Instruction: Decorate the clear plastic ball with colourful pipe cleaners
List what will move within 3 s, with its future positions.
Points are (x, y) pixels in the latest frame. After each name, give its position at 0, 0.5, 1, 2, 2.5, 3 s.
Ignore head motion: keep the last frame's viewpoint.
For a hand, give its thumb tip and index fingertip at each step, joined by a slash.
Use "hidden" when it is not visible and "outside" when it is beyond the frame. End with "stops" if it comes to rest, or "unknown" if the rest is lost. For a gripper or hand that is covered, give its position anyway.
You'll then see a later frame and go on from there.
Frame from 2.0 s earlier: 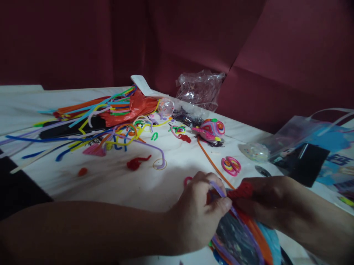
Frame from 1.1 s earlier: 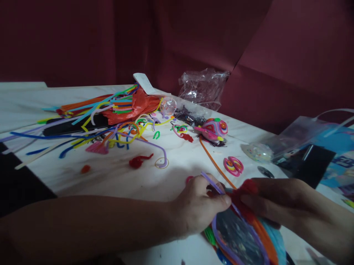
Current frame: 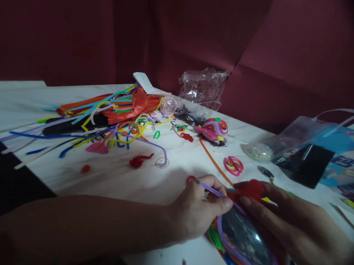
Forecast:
clear plastic ball decorated with pipe cleaners: (244, 233) (245, 234) (245, 235) (246, 238) (250, 239) (260, 250)
purple pipe cleaner: (233, 205) (234, 206) (226, 202) (227, 203) (235, 208) (238, 216)
left hand: (232, 203)/(223, 201) (233, 204)/(224, 201) (231, 205)/(224, 202) (232, 209)/(227, 204) (229, 202)/(221, 203) (234, 211)/(228, 212)
right hand: (241, 196)/(238, 194) (244, 203)/(236, 199) unknown

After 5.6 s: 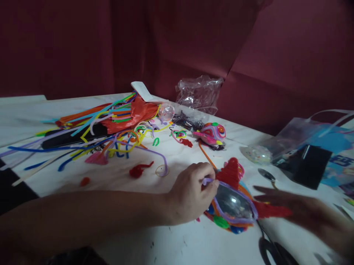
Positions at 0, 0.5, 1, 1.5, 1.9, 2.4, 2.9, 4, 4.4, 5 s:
clear plastic ball decorated with pipe cleaners: (232, 202) (233, 200) (240, 206) (241, 208) (243, 209) (240, 209) (238, 212) (232, 210) stops
purple pipe cleaner: (223, 185) (226, 183) (231, 190) (239, 187) (241, 189) (231, 190) (230, 193) (225, 191) stops
left hand: (214, 182)/(212, 185) (220, 181)/(218, 183) (229, 191)/(227, 189) (231, 190)/(236, 194) (229, 190)/(236, 195) (220, 187)/(223, 188) (216, 190)/(220, 189) (218, 186)/(216, 189) (215, 186)/(213, 186) (220, 188)/(216, 179)

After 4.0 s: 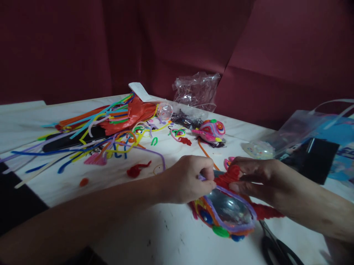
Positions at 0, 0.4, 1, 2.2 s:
left hand: (213, 184)/(210, 187) (211, 184)/(208, 184) (215, 186)/(211, 176) (218, 192)/(203, 185)

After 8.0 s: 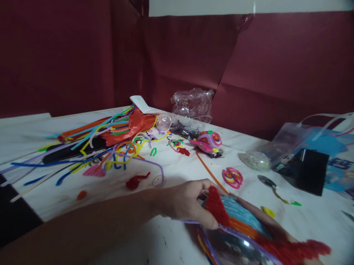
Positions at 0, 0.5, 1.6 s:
clear plastic ball decorated with pipe cleaners: (235, 237) (240, 244) (239, 232)
purple pipe cleaner: (222, 228) (230, 217) (230, 204)
left hand: (225, 247)/(225, 201) (224, 222)/(221, 209) (225, 201)/(225, 203)

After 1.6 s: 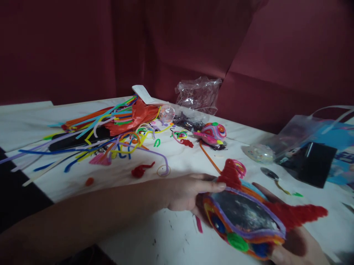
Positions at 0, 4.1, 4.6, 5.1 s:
clear plastic ball decorated with pipe cleaners: (243, 217) (251, 246) (249, 246) (245, 243)
purple pipe cleaner: (235, 191) (248, 237) (245, 235) (240, 226)
left hand: (232, 188)/(230, 190) (246, 237)/(239, 232) (235, 228)/(232, 230) (234, 222)/(227, 220)

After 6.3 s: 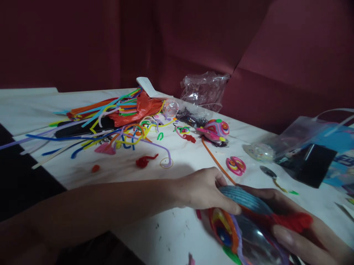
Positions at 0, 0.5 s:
left hand: (245, 221)/(231, 195) (255, 219)/(236, 194)

